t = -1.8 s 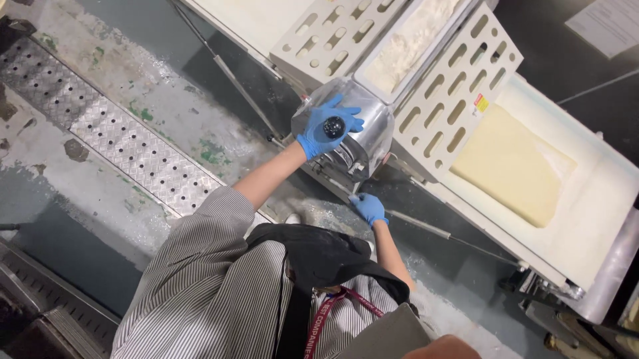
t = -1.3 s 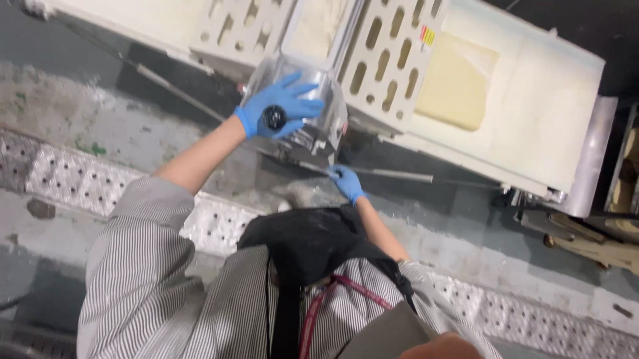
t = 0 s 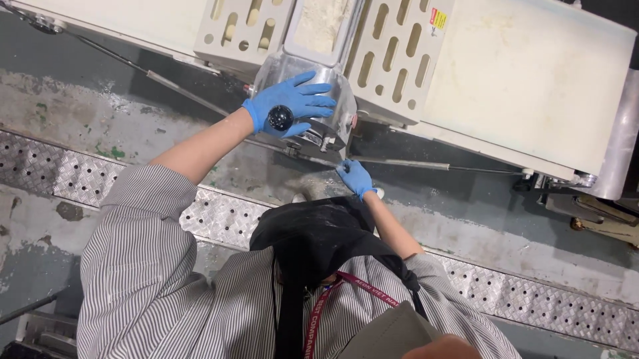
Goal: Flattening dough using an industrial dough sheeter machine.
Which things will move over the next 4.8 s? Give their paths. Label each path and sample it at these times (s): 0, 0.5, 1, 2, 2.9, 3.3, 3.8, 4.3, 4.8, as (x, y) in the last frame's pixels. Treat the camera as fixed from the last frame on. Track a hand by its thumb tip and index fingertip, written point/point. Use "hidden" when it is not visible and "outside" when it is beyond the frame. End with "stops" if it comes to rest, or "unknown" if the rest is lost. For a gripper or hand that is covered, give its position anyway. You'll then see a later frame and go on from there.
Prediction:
thickness adjustment lever with black ball knob: (280, 118) (284, 117) (299, 129) (300, 131) (312, 133) (314, 128) stops
left hand: (305, 128)/(328, 113) (310, 129)/(328, 115) (316, 145)/(327, 127) (318, 134)/(334, 131) (326, 137)/(328, 133) (326, 135)/(328, 131) (326, 134)/(323, 132) stops
right hand: (337, 168)/(342, 165) (335, 177)/(345, 166) (329, 186)/(340, 157) (330, 187)/(339, 157) (337, 175)/(341, 171) (343, 162)/(344, 160) (344, 157)/(343, 156) (343, 162)/(341, 159) (340, 165)/(339, 162)

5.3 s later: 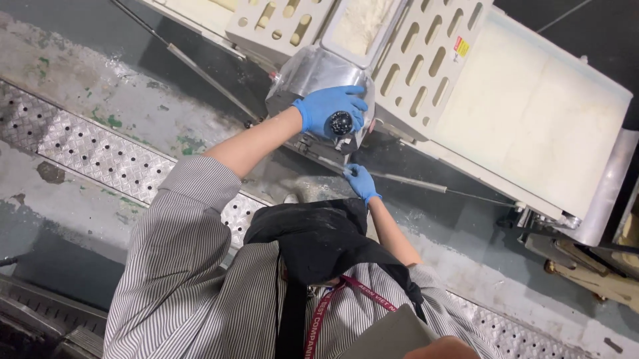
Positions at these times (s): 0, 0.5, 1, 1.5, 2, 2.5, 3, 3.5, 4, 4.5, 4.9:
thickness adjustment lever with black ball knob: (339, 124) (347, 126) (345, 124) (344, 120) (347, 119) (345, 121) (341, 122) (351, 127) (354, 119) (358, 114) (358, 114)
metal direction control bar with black end knobs: (305, 151) (302, 146) (302, 146) (301, 145) (303, 145) (300, 142) (296, 140) (302, 145) (300, 140) (303, 137) (303, 142)
left hand: (345, 131)/(349, 128) (346, 136)/(351, 126) (353, 137)/(345, 126) (339, 133)/(344, 126) (341, 128)/(349, 122) (343, 129)/(348, 122) (345, 133)/(344, 125) (349, 135)/(350, 123) (344, 126)/(348, 102) (238, 163)/(219, 125) (154, 112)/(162, 122)
right hand: (343, 172)/(346, 167) (334, 184)/(345, 157) (333, 183)/(344, 157) (334, 181)/(344, 155) (335, 180)/(345, 153) (332, 178)/(344, 153) (331, 178)/(343, 153) (339, 169)/(351, 169) (340, 162)/(351, 162) (339, 159)/(350, 161) (341, 164)/(351, 165)

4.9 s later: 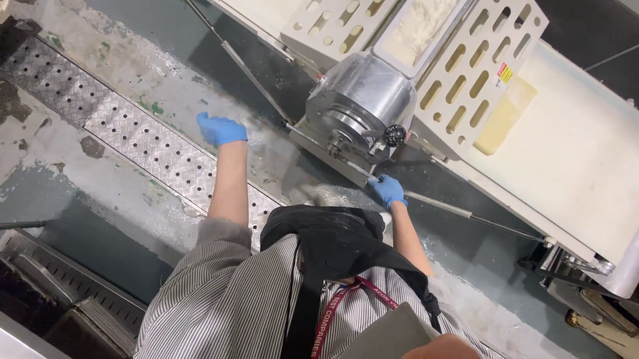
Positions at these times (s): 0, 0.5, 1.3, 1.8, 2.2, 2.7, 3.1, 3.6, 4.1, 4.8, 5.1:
thickness adjustment lever with black ball knob: (394, 135) (394, 135) (393, 136) (384, 144) (387, 150) (383, 154) (383, 159) (377, 169) (374, 176) (375, 173) (374, 164)
metal direction control bar with black end knobs: (333, 154) (336, 153) (336, 156) (335, 159) (328, 155) (326, 153) (325, 154) (323, 155) stops
left hand: (207, 101)/(213, 111) (223, 106)/(213, 99) (402, 140)/(385, 137) (388, 151)/(385, 143) (387, 155)/(387, 143) (386, 154)/(383, 144) (383, 156)/(383, 146) (385, 166)/(383, 154) (385, 169)/(385, 157) (388, 165)/(389, 155) (389, 162)/(390, 150)
right hand: (368, 180)/(376, 183) (368, 179)/(377, 182) (373, 181)/(376, 181) (369, 184)/(372, 184) (351, 198)/(369, 175) (349, 195)/(366, 174) (349, 195)/(367, 174) (349, 195)/(367, 178) (350, 195)/(363, 183) (351, 198)/(365, 180) (350, 197)/(368, 175)

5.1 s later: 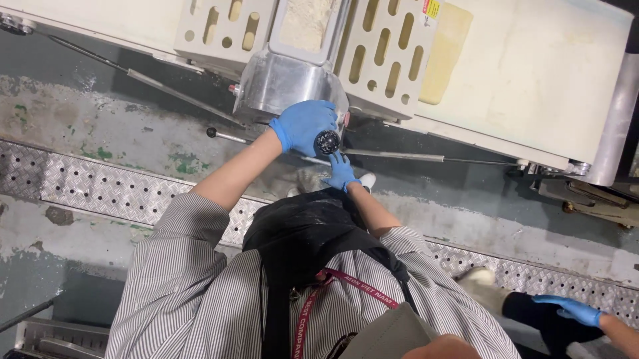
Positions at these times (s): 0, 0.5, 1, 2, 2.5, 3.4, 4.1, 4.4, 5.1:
thickness adjustment lever with black ball knob: (327, 143) (325, 137) (326, 134) (330, 129) (330, 130) (329, 130) (330, 129) (329, 130) (329, 135)
left hand: (327, 149)/(323, 136) (324, 143)/(326, 134) (320, 141)/(323, 130) (325, 130)/(320, 122) (326, 128)/(319, 123) (324, 128)/(317, 121) (326, 128)/(319, 122) (324, 129)/(318, 122) (324, 134)/(318, 125)
right hand: (321, 180)/(331, 150) (321, 178)/(330, 149) (321, 176)/(329, 151) (326, 160)/(334, 157) (325, 160)/(333, 155) (325, 158)/(332, 155) (327, 158)/(332, 156) (326, 159)/(332, 156) (320, 180)/(329, 148)

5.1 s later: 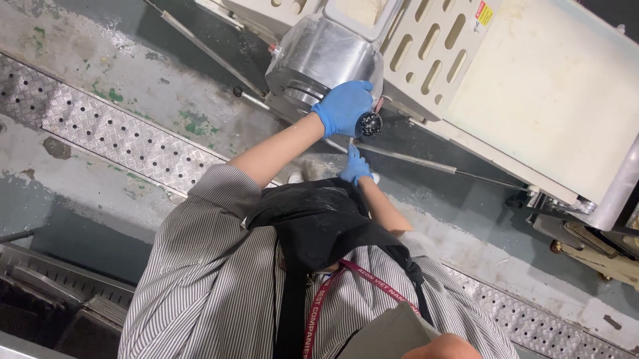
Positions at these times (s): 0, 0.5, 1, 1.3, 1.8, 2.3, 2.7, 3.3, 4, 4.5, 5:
thickness adjustment lever with black ball knob: (369, 125) (372, 131) (374, 131) (374, 131) (373, 131) (373, 131) (372, 132) (372, 133) (374, 137) (373, 135) (370, 134)
left hand: (364, 123)/(360, 112) (364, 129)/(361, 120) (366, 129)/(363, 121) (365, 131)/(364, 119) (362, 134)/(364, 120) (363, 134)/(363, 122) (367, 127)/(364, 120) (368, 127)/(365, 119) (373, 131)/(368, 126) (378, 123)/(368, 125) (368, 128)/(359, 124)
right hand: (337, 171)/(352, 142) (334, 167)/(348, 141) (335, 165)/(349, 141) (336, 166)/(349, 141) (335, 167)/(350, 141) (335, 167)/(350, 142) (336, 167)/(349, 143) (337, 168)/(350, 144) (343, 166)/(352, 153) (348, 160)/(358, 162) (353, 156)/(352, 151)

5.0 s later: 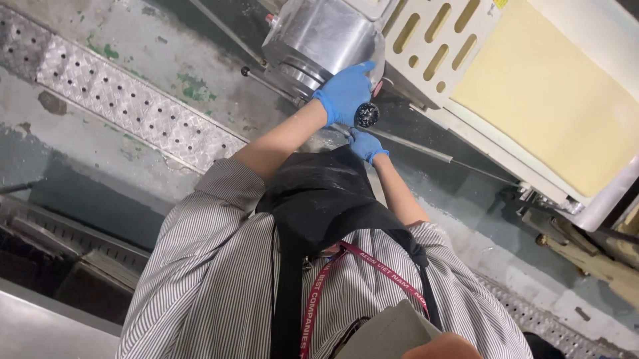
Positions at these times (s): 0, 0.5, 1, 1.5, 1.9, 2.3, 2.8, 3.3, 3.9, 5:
thickness adjustment lever with black ball knob: (367, 115) (361, 113) (362, 112) (361, 107) (363, 106) (360, 107) (357, 104) (357, 103) (362, 107) (357, 93)
metal direction control bar with black end knobs: (302, 104) (301, 105) (302, 110) (301, 110) (302, 109) (301, 112) (305, 106) (301, 107) (284, 92) (289, 94)
left hand: (366, 108)/(357, 103) (366, 111)/(357, 105) (367, 108)/(361, 104) (364, 112)/(356, 107) (362, 113)/(357, 108) (362, 112)/(358, 106) (361, 109)/(363, 100) (358, 104)/(359, 98) (347, 121)/(351, 103) (290, 86)/(264, 53)
right hand: (349, 137)/(349, 131) (347, 137)/(348, 133) (347, 141)/(348, 137) (348, 141)/(349, 133) (348, 139)/(349, 132) (342, 144)/(348, 133) (345, 143)/(353, 132) (346, 144)/(349, 128) (344, 138)/(341, 118) (343, 137)/(338, 113)

